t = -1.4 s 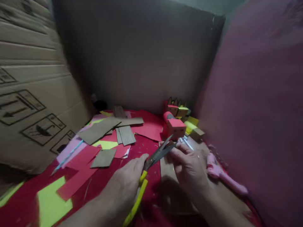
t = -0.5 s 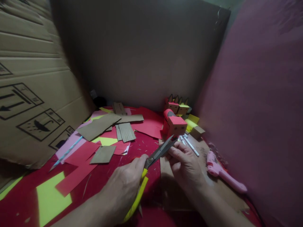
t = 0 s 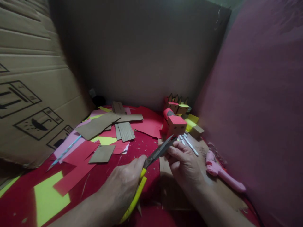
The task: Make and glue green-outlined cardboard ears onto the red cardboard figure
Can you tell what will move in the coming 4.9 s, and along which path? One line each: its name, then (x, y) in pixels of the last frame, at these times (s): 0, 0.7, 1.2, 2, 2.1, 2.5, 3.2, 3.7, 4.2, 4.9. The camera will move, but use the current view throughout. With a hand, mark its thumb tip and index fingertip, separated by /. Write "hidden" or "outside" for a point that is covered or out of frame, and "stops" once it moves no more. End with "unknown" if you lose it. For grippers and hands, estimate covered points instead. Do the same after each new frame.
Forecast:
scissors with yellow and red handles: (145, 167) (141, 162) (144, 166) (142, 166) (141, 163) (144, 167) (145, 170) (145, 170) (140, 159) (143, 156)
small brown cardboard ear: (164, 150) (165, 150) (164, 150) (165, 151) (166, 151) (167, 153) (167, 154) (166, 154) (166, 153) (155, 161)
left hand: (143, 175)/(148, 167) (138, 171)/(142, 167) (144, 172)/(147, 169) (139, 177)/(143, 174) (139, 172)/(146, 166) (141, 174)/(148, 161) (142, 175)/(148, 168) (137, 181)/(143, 178) (146, 159)/(144, 156) (152, 166)/(150, 152)
right hand: (168, 147)/(170, 147) (167, 148)/(169, 149) (168, 149)/(170, 149) (168, 149)/(170, 149) (169, 150)/(171, 149) (170, 147)/(169, 150) (169, 146)/(167, 149) (170, 147)/(168, 149) (169, 146)/(165, 150) (156, 161)/(157, 161)

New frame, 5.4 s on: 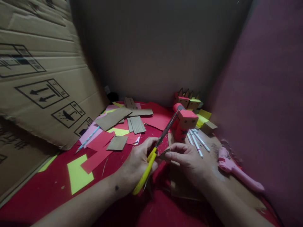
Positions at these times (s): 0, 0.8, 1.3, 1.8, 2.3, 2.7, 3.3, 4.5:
scissors with yellow and red handles: (155, 149) (147, 140) (144, 138) (147, 141) (149, 142) (149, 142) (151, 143) (145, 139)
small brown cardboard ear: (164, 154) (173, 156) (163, 149) (162, 155) (162, 157) (162, 161) (163, 162) (168, 151)
left hand: (160, 160)/(162, 145) (161, 156)/(159, 149) (162, 153)/(155, 141) (159, 155)/(155, 157) (159, 158)/(159, 146) (157, 161)/(160, 148) (160, 164)/(159, 164) (157, 152)/(155, 152)
right hand: (165, 155)/(165, 153) (176, 154)/(177, 152) (168, 149)/(169, 149) (167, 153)/(165, 154) (168, 152)/(163, 151) (166, 160)/(160, 154) (168, 155)/(160, 157) (169, 157)/(172, 151)

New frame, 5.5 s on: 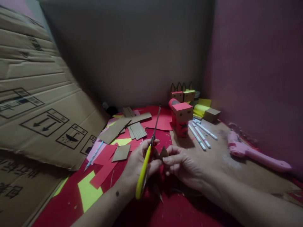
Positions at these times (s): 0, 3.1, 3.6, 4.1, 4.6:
scissors with yellow and red handles: (150, 148) hidden (157, 156) stops
small brown cardboard ear: (163, 154) (174, 138) stops
right hand: (164, 164)/(168, 155) (175, 133)/(177, 135) (175, 135)/(175, 134) (175, 134)/(175, 136) (175, 136)/(176, 137)

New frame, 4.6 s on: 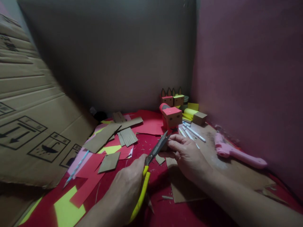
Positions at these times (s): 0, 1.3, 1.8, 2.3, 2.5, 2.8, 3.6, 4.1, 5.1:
scissors with yellow and red handles: (147, 165) (144, 169) (139, 159) (138, 158) (134, 156) (128, 156) (127, 151) stops
small brown cardboard ear: (164, 146) (162, 149) (162, 149) (162, 147) (161, 147) (161, 149) (172, 134) (174, 139) (169, 147)
small brown cardboard ear: (160, 160) (160, 160) (160, 160) (160, 160) (160, 160) (160, 160) (162, 153) (165, 147) (164, 149)
left hand: (147, 173)/(152, 163) (139, 176)/(144, 176) (142, 163)/(145, 161) (140, 161)/(141, 163) (135, 160)/(134, 159) (128, 159)/(126, 156) (160, 150)/(158, 150) (162, 153)/(163, 152) (164, 152)/(162, 146)
right hand: (165, 141)/(166, 142) (164, 143)/(167, 145) (164, 141)/(165, 143) (164, 143)/(167, 141) (163, 143)/(166, 143) (163, 140)/(160, 141) (171, 135)/(172, 134) (173, 142)/(176, 142) (171, 146)/(169, 141)

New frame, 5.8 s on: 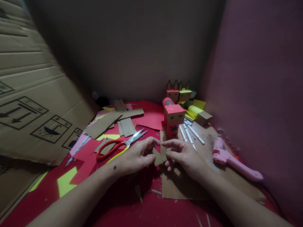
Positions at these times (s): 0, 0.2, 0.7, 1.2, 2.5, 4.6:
small brown cardboard ear: (163, 152) (164, 153) (163, 152) (163, 152) (164, 153) (177, 102)
small brown cardboard ear: (157, 158) (158, 158) (158, 160) (158, 160) (159, 160) (174, 100)
left hand: (158, 158)/(162, 148) (160, 158)/(163, 148) (163, 153)/(162, 151) (162, 153)/(162, 149) (162, 156)/(165, 147) (172, 98)/(171, 95)
right hand: (165, 154)/(162, 145) (165, 156)/(162, 146) (164, 158)/(162, 146) (164, 157)/(162, 144) (166, 156)/(163, 146) (178, 96)/(175, 94)

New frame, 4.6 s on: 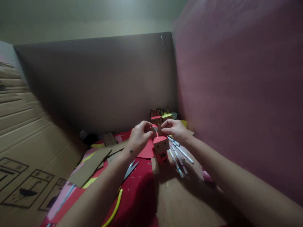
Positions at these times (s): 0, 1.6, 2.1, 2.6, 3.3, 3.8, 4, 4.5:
small brown cardboard ear: (160, 130) hidden (165, 127) (172, 209) stops
small brown cardboard ear: (154, 132) (157, 134) (146, 139) (150, 190) (151, 192) (151, 192) hidden hidden
red cardboard figure: (161, 148) (161, 148) (161, 148) (161, 148) (157, 150) (157, 153) (158, 153) (160, 153)
pink hot glue gun: (207, 176) (207, 176) (207, 176) (207, 176) (207, 176) (214, 174) (226, 172) (179, 144)
left hand: (155, 128)/(154, 125) (158, 131)/(155, 128) (146, 135)/(145, 132) (153, 167)/(152, 163) (157, 147)/(150, 134) (163, 164)/(155, 147) (163, 161)/(163, 158) (165, 164)/(165, 159)

